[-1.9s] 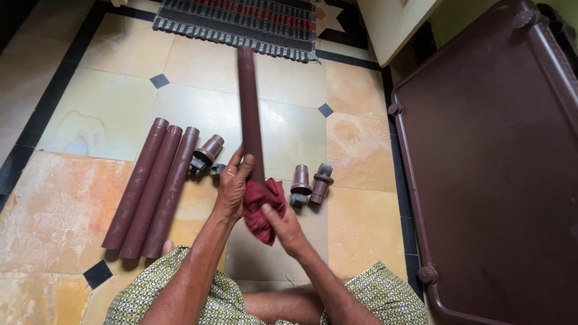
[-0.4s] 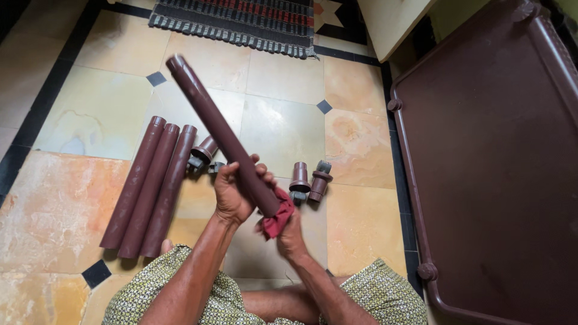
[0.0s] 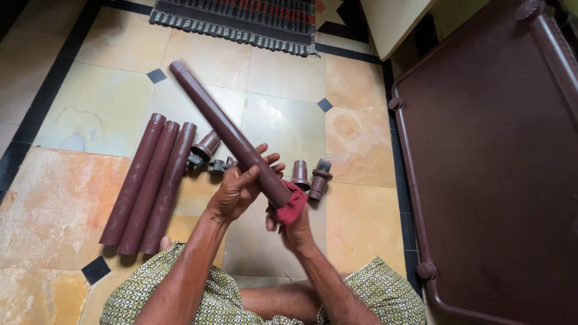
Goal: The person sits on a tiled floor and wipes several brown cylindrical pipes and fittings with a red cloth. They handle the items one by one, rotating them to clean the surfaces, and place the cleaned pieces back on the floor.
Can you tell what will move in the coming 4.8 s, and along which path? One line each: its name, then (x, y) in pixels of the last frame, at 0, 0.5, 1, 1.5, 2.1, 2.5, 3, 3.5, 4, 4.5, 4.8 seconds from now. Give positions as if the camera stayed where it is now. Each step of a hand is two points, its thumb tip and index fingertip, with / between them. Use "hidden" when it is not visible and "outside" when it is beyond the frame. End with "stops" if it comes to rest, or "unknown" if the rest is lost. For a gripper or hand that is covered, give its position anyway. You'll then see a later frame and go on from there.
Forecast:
brown plastic pipe: (232, 137) (235, 140) (231, 148) (232, 154) (223, 142) (222, 138) (223, 134) (212, 138) (224, 136) (216, 140) (210, 142)
red cloth: (292, 205) (281, 204) (282, 199) (284, 198) (272, 204) (283, 216) (288, 213) (296, 207) (289, 209) (277, 205) (277, 208)
left hand: (258, 168)/(262, 148) (261, 165)/(254, 162) (253, 160)/(253, 164) (252, 162)/(246, 162) (254, 166)/(241, 163) (245, 175)/(249, 145) (249, 184)/(253, 147) (250, 178)/(252, 147) (246, 172)/(249, 148) (249, 171)/(238, 159) (242, 171)/(229, 142)
right hand: (279, 199)/(279, 184) (270, 204)/(273, 203) (275, 198)/(277, 190) (271, 204)/(276, 203) (263, 212)/(271, 204) (273, 213)/(266, 197) (278, 215)/(269, 205) (276, 202)/(268, 191) (277, 204)/(270, 189) (267, 204)/(266, 211) (269, 202)/(267, 189)

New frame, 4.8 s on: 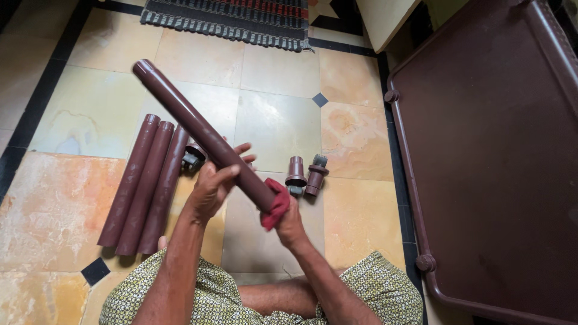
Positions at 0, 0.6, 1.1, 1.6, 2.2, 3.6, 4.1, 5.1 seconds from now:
brown plastic pipe: (208, 138) (209, 144) (242, 144) (296, 187) (305, 203) (272, 181) (279, 188) (290, 192)
red cloth: (276, 203) (263, 227) (257, 185) (338, 153) (371, 155) (301, 167) (351, 151) (346, 150)
left hand: (240, 166)/(227, 137) (216, 161)/(216, 135) (225, 159)/(234, 141) (289, 206)/(295, 192) (285, 208)/(297, 213) (267, 190)/(256, 163) (277, 207)/(266, 188) (269, 182)/(289, 182)
right hand: (268, 198)/(266, 185) (252, 232)/(238, 213) (253, 206)/(263, 169) (330, 153)/(330, 145) (374, 160)/(355, 148) (288, 178)/(305, 151) (355, 149)/(357, 136) (336, 151)/(337, 144)

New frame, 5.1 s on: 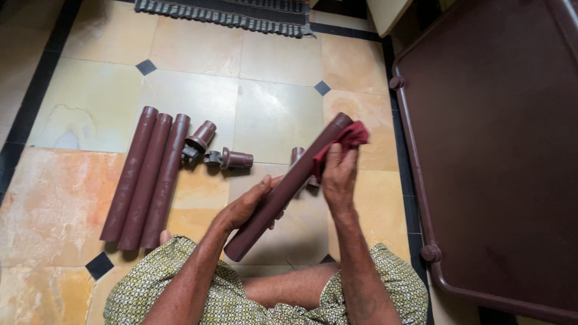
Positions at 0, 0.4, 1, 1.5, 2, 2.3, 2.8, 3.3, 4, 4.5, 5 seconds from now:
brown plastic pipe: (289, 186) (229, 147) (276, 180) (280, 172) (244, 152) (211, 142) (179, 121) (241, 151) (287, 196) (296, 179) (249, 146)
red cloth: (346, 142) (232, 186) (297, 148) (306, 173) (260, 177) (259, 213) (252, 225) (244, 182) (331, 178) (318, 185) (262, 203)
left hand: (267, 177)/(289, 176) (209, 147)/(234, 142) (255, 173)/(276, 167) (263, 172)/(279, 171) (228, 150)/(248, 161) (188, 144)/(221, 145) (203, 142)/(169, 120) (217, 146)/(236, 136) (274, 191)/(292, 198) (281, 189)/(278, 178) (236, 158)/(250, 173)
right hand: (335, 143)/(336, 136) (243, 208)/(237, 174) (300, 159)/(302, 139) (315, 148)/(300, 150) (247, 185)/(252, 174) (232, 208)/(240, 196) (251, 193)/(236, 216) (254, 195)/(242, 173) (351, 136)/(316, 136) (337, 145)/(306, 143) (260, 179)/(266, 194)

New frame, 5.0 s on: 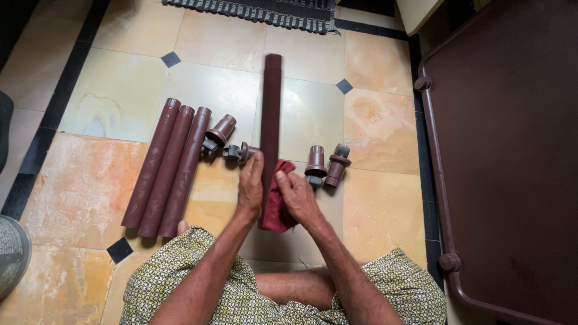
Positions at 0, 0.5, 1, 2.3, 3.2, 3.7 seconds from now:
brown plastic pipe: (270, 141) (225, 124) (198, 119) (220, 103) (326, 182) (333, 174)
red cloth: (279, 199) (282, 216) (289, 195) (308, 206) (393, 155) (376, 176)
left hand: (257, 153)/(269, 168) (220, 143)/(232, 129) (266, 151)/(249, 137) (252, 145)/(247, 124) (288, 219)/(304, 195) (292, 186)/(299, 200)
right hand: (279, 174)/(284, 190) (270, 189)/(256, 201) (294, 173)/(283, 181) (311, 182)/(296, 189) (404, 148)/(408, 135) (380, 143)/(354, 141)

